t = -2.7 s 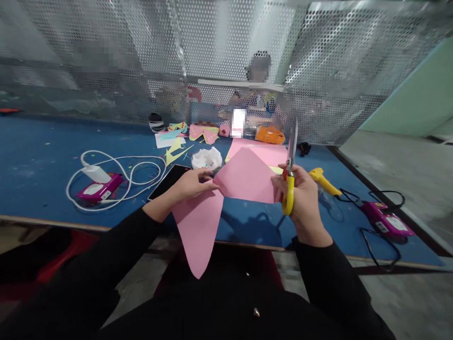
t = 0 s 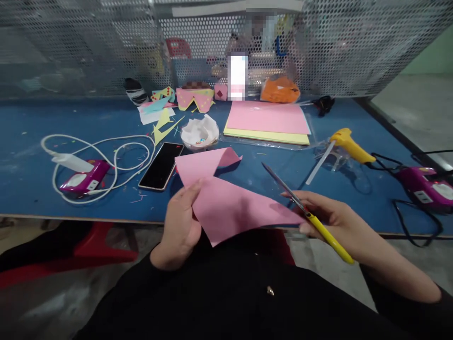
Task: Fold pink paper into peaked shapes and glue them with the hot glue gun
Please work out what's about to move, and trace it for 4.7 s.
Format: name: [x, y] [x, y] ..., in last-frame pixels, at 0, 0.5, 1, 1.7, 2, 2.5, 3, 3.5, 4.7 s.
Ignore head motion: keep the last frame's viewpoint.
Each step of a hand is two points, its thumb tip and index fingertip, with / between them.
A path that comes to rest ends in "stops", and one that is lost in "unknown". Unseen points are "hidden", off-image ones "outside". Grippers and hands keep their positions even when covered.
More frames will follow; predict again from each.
scissors with yellow and red handles: [306, 212] [300, 214] [285, 219] [266, 225] [265, 225] [265, 225] [267, 224] [267, 225] [260, 219]
large pink paper triangle: [232, 210] [235, 219] [230, 230] [230, 232] [228, 231] [228, 231] [227, 228] [228, 226] [226, 224]
smaller pink paper triangle: [203, 164] [207, 177] [214, 180] [220, 180] [221, 182] [220, 180] [222, 179] [221, 177] [222, 174]
left hand: [201, 180]/[201, 180] [214, 196]/[210, 190] [220, 201]/[217, 196] [224, 203]/[223, 197] [224, 203]/[223, 196] [224, 204]/[224, 199] [214, 194]/[214, 189] [219, 197]/[216, 187] [215, 190]/[218, 194]

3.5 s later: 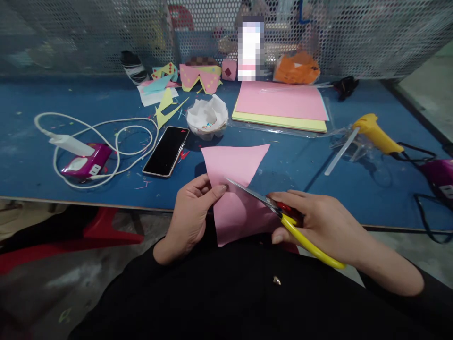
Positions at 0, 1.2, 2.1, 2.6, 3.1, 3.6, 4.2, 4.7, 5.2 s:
scissors with yellow and red handles: [281, 215] [273, 209] [266, 204] [263, 203] [262, 203] [258, 199] stops
smaller pink paper triangle: [233, 163] [233, 160] [235, 159] [228, 154] stops
left hand: [231, 185]/[227, 175] [226, 177]/[228, 182] [220, 176]/[219, 180] [219, 177]/[219, 181] [218, 176]/[220, 183] [219, 179]/[222, 180] [218, 180]/[217, 188] [217, 178]/[219, 184] [216, 179]/[215, 186]
right hand: [264, 229]/[267, 207] [257, 226]/[263, 205] [252, 218]/[258, 205] [253, 213]/[259, 206] [251, 217]/[258, 207] [247, 210]/[256, 205] [247, 209]/[253, 205] unknown

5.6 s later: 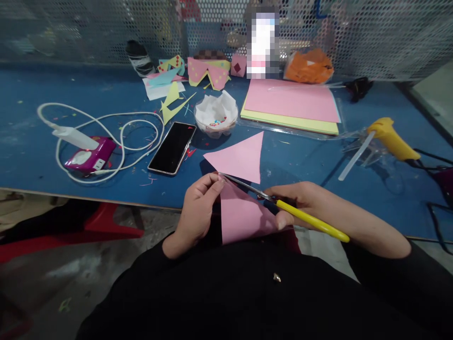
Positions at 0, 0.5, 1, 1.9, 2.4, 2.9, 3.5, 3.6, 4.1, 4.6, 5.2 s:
scissors with yellow and red handles: [277, 202] [270, 197] [257, 172] [307, 140] [334, 60] [289, 107] stops
large pink paper triangle: [243, 214] [244, 217] [245, 215] [249, 205] [254, 197] [253, 195] [244, 189] [253, 190] [223, 154] [292, 151] [250, 182]
smaller pink paper triangle: [240, 159] [240, 159] [240, 159] [268, 132] [318, 61] [279, 95] stops
left hand: [225, 181]/[224, 188] [226, 181]/[225, 189] [228, 174]/[225, 181] [224, 156]/[223, 164] [218, 146]/[221, 154] [220, 147]/[219, 156] [214, 137]/[214, 141] [220, 140]/[224, 144] [210, 143]/[207, 144] [236, 153]/[257, 145] [228, 195]/[233, 186]
right hand: [264, 218]/[265, 212] [254, 210]/[260, 210] [262, 174]/[259, 158] [299, 136]/[306, 151] [344, 45]/[337, 54] [282, 107]/[285, 102] [258, 181]/[278, 188] [263, 175]/[284, 187] [289, 177]/[287, 190] [289, 145]/[282, 139] [275, 194]/[256, 188]

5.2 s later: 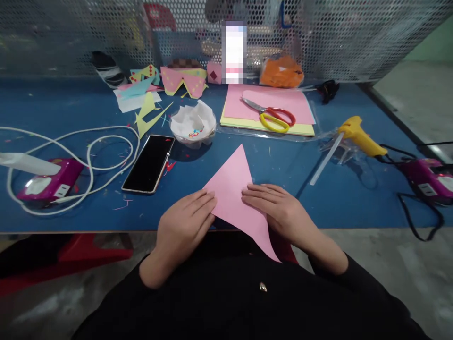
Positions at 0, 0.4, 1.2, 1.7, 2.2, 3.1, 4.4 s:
large pink paper triangle: [235, 194] [230, 186] [234, 181] [235, 179] [231, 178] [226, 177] [226, 174]
left hand: [213, 211]/[217, 200] [196, 207]/[200, 202] [213, 196]/[214, 203] [210, 193]/[209, 202] [209, 195]/[206, 201] [195, 197]/[196, 203] [195, 200]/[193, 201]
right hand: [261, 204]/[241, 199] [259, 199]/[244, 197] [255, 190]/[252, 193] [256, 183]/[252, 184] [251, 175]/[255, 186] [247, 171]/[255, 178] [247, 172]/[254, 177]

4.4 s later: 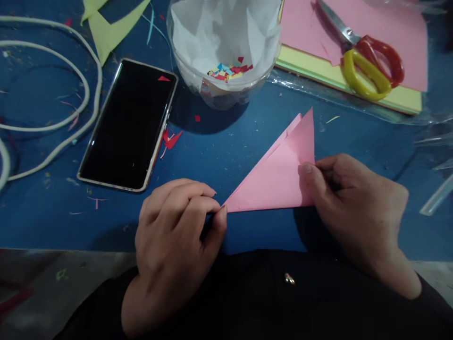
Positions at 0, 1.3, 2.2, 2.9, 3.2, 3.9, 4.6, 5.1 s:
left hand: [217, 205]/[216, 210] [226, 212]/[258, 187] [255, 194]/[277, 174] [278, 204]/[278, 175] [267, 218]/[278, 175] [270, 220]/[278, 174] [279, 251]/[284, 206] [243, 270]/[235, 226]
right hand: [306, 167]/[310, 175] [300, 161]/[303, 169] [300, 159]/[299, 163] [349, 178]/[341, 164] [264, 259]/[272, 203] [289, 257]/[302, 199] [270, 266]/[282, 200] [272, 261]/[283, 203]

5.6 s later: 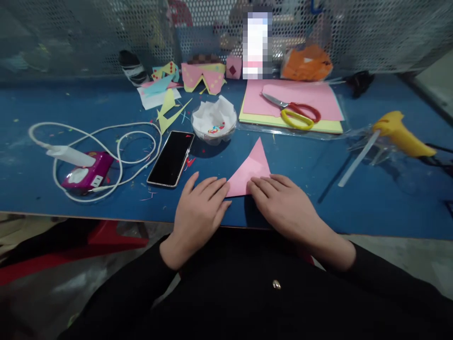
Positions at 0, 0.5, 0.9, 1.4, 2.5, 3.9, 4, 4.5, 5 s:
large pink paper triangle: [251, 173] [244, 168] [252, 173] [255, 172] [245, 163] [264, 195] [268, 194] [251, 181] [251, 178]
left hand: [228, 199]/[231, 187] [235, 167]/[233, 174] [212, 165]/[204, 183] [211, 173]/[209, 192] [236, 177]/[227, 190] [269, 184]/[266, 161] [269, 174]/[256, 167] [249, 159]/[242, 162] [254, 203]/[259, 184]
right hand: [258, 195]/[248, 184] [263, 161]/[261, 169] [283, 149]/[272, 155] [263, 172]/[267, 177] [295, 153]/[287, 141] [278, 177]/[288, 177] [276, 168]/[286, 170] [278, 162]/[262, 155] [269, 194]/[254, 180]

